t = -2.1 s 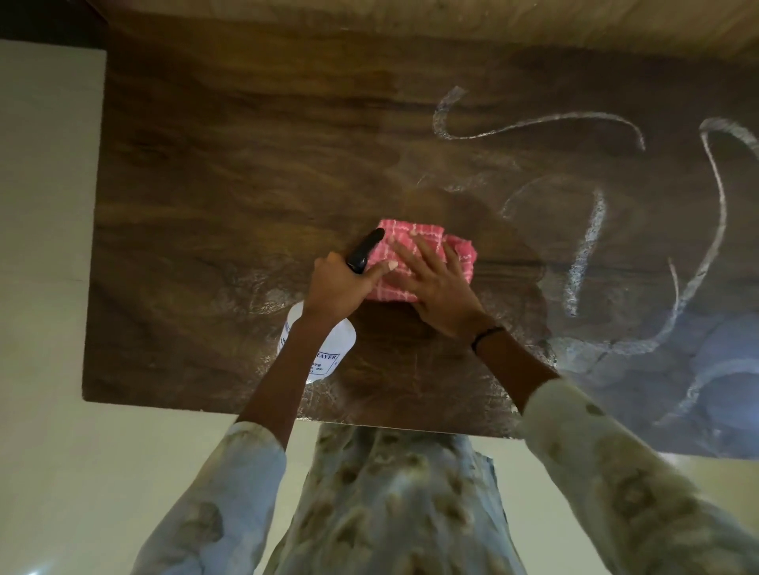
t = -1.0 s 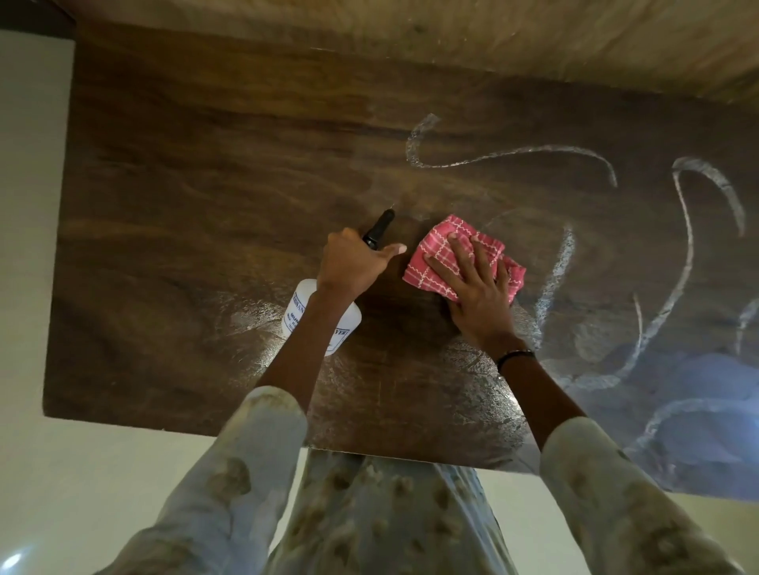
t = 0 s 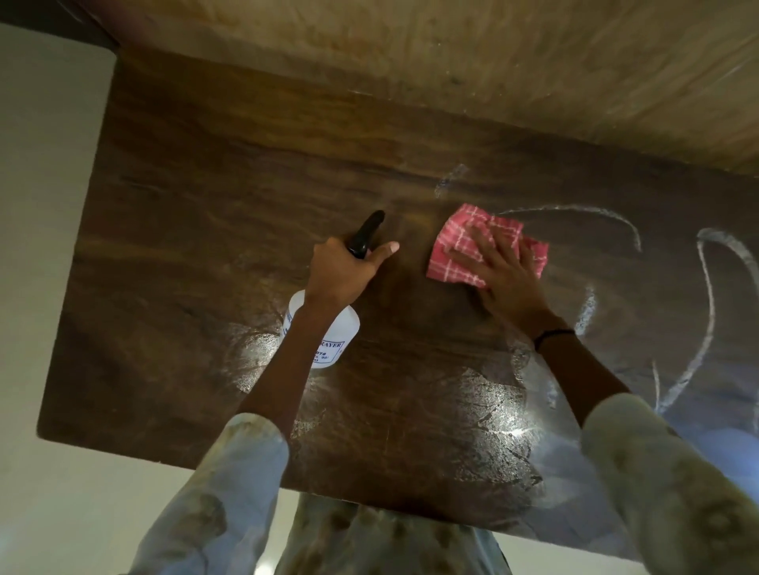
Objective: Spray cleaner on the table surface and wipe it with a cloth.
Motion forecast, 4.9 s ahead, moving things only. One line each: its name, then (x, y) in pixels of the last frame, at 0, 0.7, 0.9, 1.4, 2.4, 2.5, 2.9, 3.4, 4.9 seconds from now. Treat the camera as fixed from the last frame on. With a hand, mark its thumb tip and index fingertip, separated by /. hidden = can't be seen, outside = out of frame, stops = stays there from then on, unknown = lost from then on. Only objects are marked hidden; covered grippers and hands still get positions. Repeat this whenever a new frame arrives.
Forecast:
white spray bottle with black nozzle: (338, 327) (388, 284) (397, 274) (378, 265) (318, 261) (316, 267) (330, 305) (431, 325) (531, 283)
pink checked cloth: (486, 248) (517, 224) (517, 224) (516, 221) (442, 205) (476, 185) (414, 186) (507, 187) (662, 195)
left hand: (393, 244)/(373, 259) (453, 212)/(431, 216) (462, 196)/(437, 196) (442, 188)/(415, 190) (372, 169)/(348, 182) (373, 178)/(350, 193) (386, 218)/(361, 236) (490, 236)/(463, 252) (611, 204)/(561, 208)
right hand: (473, 276)/(454, 240) (499, 255)/(487, 216) (498, 254)/(487, 216) (496, 250)/(488, 213) (435, 238)/(408, 205) (464, 219)/(445, 176) (400, 221)/(378, 185) (484, 216)/(469, 181) (634, 219)/(631, 178)

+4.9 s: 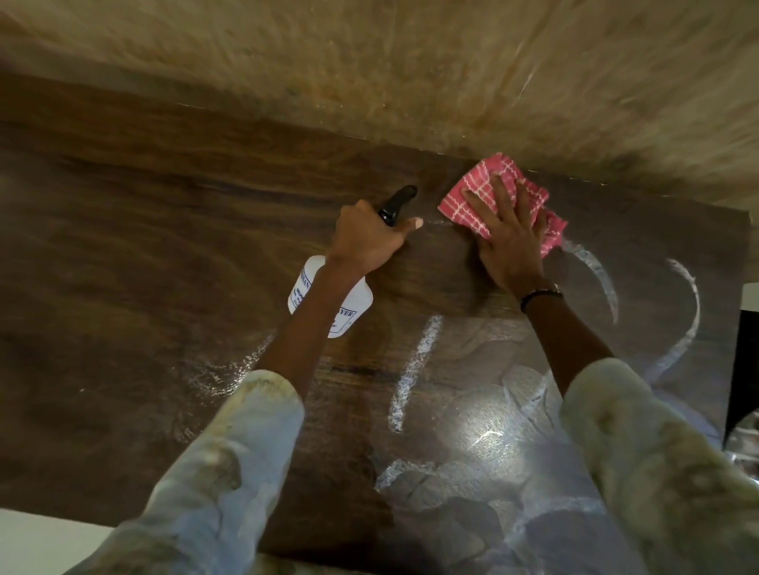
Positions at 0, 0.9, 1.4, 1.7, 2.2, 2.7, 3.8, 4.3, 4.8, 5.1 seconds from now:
white spray bottle with black nozzle: (352, 300) (313, 310) (320, 332) (333, 349) (368, 418) (343, 446) (322, 493) (308, 530) (336, 550) (346, 559)
pink checked cloth: (502, 205) (430, 169) (476, 221) (454, 185) (503, 240) (503, 242) (423, 301) (485, 313) (499, 376) (499, 371)
left hand: (420, 217)/(385, 220) (374, 220)/(344, 227) (381, 241)/(354, 247) (396, 266)/(374, 278) (474, 380)/(439, 379) (420, 375)/(380, 381) (395, 410)/(368, 419) (379, 448)/(359, 450) (434, 500)/(412, 508) (443, 504)/(406, 494)
right hand: (480, 230)/(471, 188) (413, 194)/(394, 150) (470, 253)/(442, 218) (436, 217)/(417, 178) (493, 276)/(469, 234) (492, 276)/(468, 235) (405, 332)/(383, 294) (459, 330)/(451, 294) (480, 401)/(463, 364) (476, 394)/(464, 359)

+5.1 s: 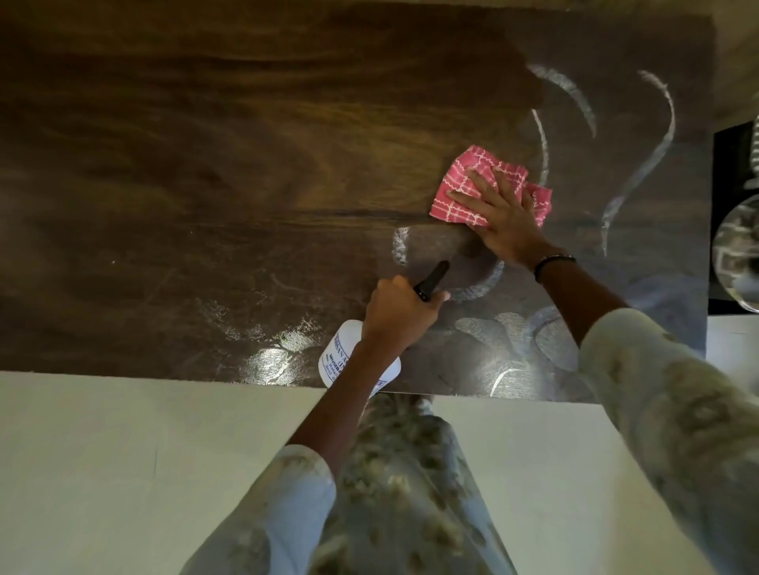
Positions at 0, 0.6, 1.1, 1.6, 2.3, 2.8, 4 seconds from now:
white spray bottle with black nozzle: (368, 353) (361, 386) (353, 393) (350, 396) (339, 409) (374, 443) (358, 465)
pink checked cloth: (489, 190) (487, 191) (392, 251) (452, 202) (458, 221) (482, 268) (444, 334)
left hand: (448, 288)/(415, 298) (405, 292)/(376, 307) (385, 300)/(372, 314) (389, 307)/(372, 322) (394, 330)/(371, 339) (446, 384)/(425, 387) (408, 382)/(388, 383)
right hand: (471, 220)/(456, 187) (469, 223)/(453, 187) (383, 286)/(354, 262) (436, 227)/(415, 190) (444, 243)/(423, 205) (474, 296)/(448, 263) (442, 364)/(411, 347)

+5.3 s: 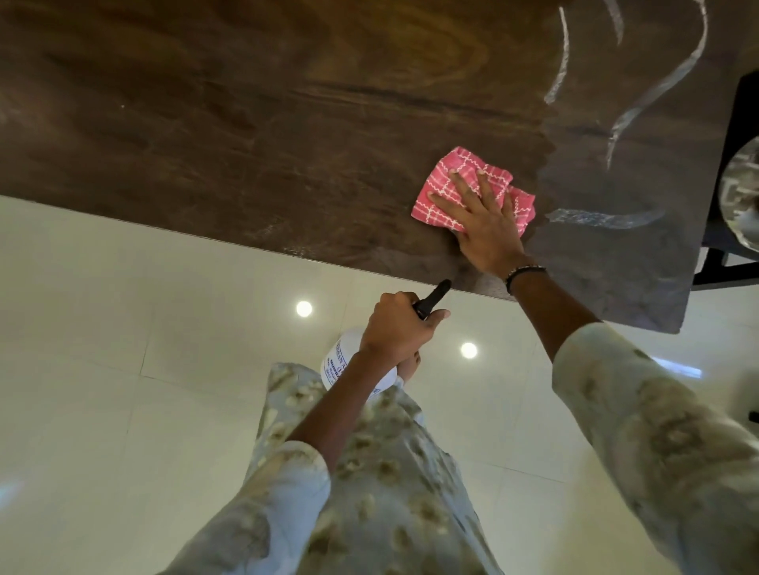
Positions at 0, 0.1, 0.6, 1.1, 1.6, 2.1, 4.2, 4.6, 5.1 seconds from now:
white spray bottle with black nozzle: (366, 359) (367, 357) (331, 360) (308, 363) (285, 358) (310, 361) (476, 363) (483, 354) (524, 354)
pink checked cloth: (472, 194) (472, 196) (469, 202) (384, 229) (468, 230) (479, 268) (586, 293) (546, 278) (583, 277)
left hand: (447, 309)/(414, 325) (445, 308)/(412, 323) (410, 306)/(379, 318) (357, 281)/(333, 302) (339, 283)/(317, 300) (376, 295)/(351, 308) (570, 312)/(521, 318) (567, 294)/(536, 302) (620, 316)/(596, 322)
right hand: (456, 221)/(437, 187) (455, 222)/(438, 188) (449, 227)/(436, 195) (373, 257)/(344, 225) (456, 252)/(436, 218) (470, 294)/(444, 259) (565, 318)/(545, 286) (533, 315)/(513, 287) (564, 309)/(550, 278)

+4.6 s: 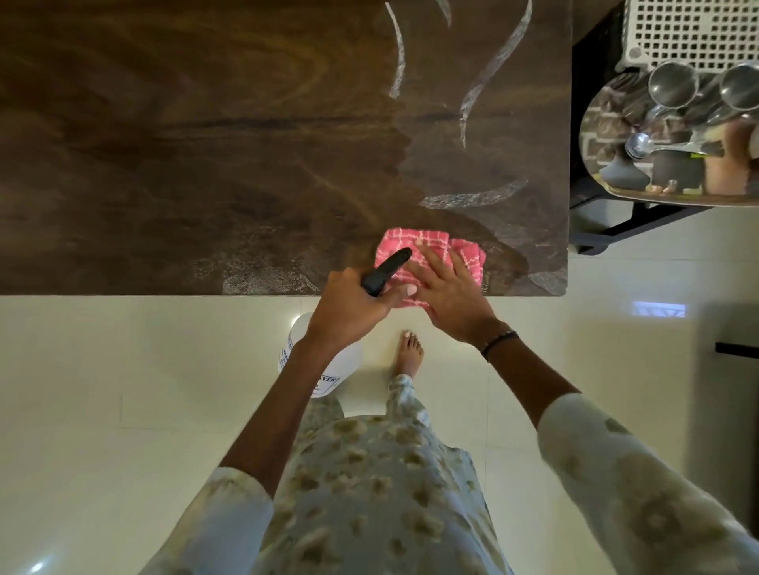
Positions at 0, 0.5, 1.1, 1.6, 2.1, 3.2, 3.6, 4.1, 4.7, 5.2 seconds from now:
white spray bottle with black nozzle: (339, 360) (381, 351) (434, 328) (417, 312) (391, 294) (363, 262) (359, 238) (402, 225) (459, 223) (452, 212)
pink checked cloth: (429, 266) (462, 259) (550, 275) (520, 262) (501, 223) (432, 183) (490, 175) (510, 215) (543, 201) (519, 108)
left hand: (411, 285)/(387, 299) (469, 295)/(445, 306) (534, 282)/(502, 292) (489, 242)/(465, 256) (457, 222)/(430, 232) (416, 186)/(393, 203) (419, 164)/(394, 179) (467, 153)/(443, 170) (532, 152)/(507, 169) (507, 124)/(479, 149)
right hand: (427, 304)/(399, 281) (453, 292)/(430, 266) (533, 304)/(517, 272) (510, 295)/(487, 264) (481, 259)/(462, 221) (418, 221)/(398, 193) (475, 210)/(454, 164) (512, 255)/(475, 216) (534, 239)/(509, 197) (507, 143)/(481, 106)

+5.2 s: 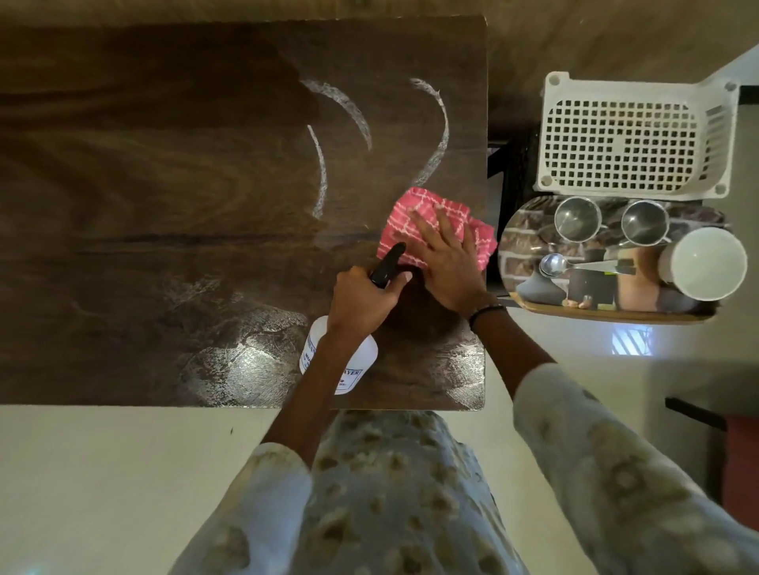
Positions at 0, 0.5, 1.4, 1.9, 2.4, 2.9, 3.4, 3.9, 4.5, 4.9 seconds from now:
white spray bottle with black nozzle: (357, 354) (338, 347) (279, 327) (259, 309) (251, 292) (289, 272) (352, 247) (336, 248) (319, 222) (339, 195)
pink checked cloth: (435, 232) (455, 241) (424, 240) (353, 192) (389, 191) (411, 234) (450, 197) (457, 145) (462, 130) (428, 149)
left hand: (409, 271)/(388, 286) (380, 261)/(363, 276) (330, 250)/(303, 268) (306, 229)/(288, 250) (297, 208)/(283, 226) (346, 197)/(331, 211) (426, 173)/(399, 186) (401, 169)/(373, 189) (379, 145)/(353, 160) (398, 109)/(381, 125)
right hand: (426, 262)/(398, 230) (457, 269)/(420, 248) (425, 272)/(387, 240) (351, 226)/(314, 199) (393, 223)/(349, 194) (421, 267)/(374, 241) (445, 231)/(412, 195) (452, 180)/(421, 147) (465, 165)/(426, 134) (429, 188)/(387, 158)

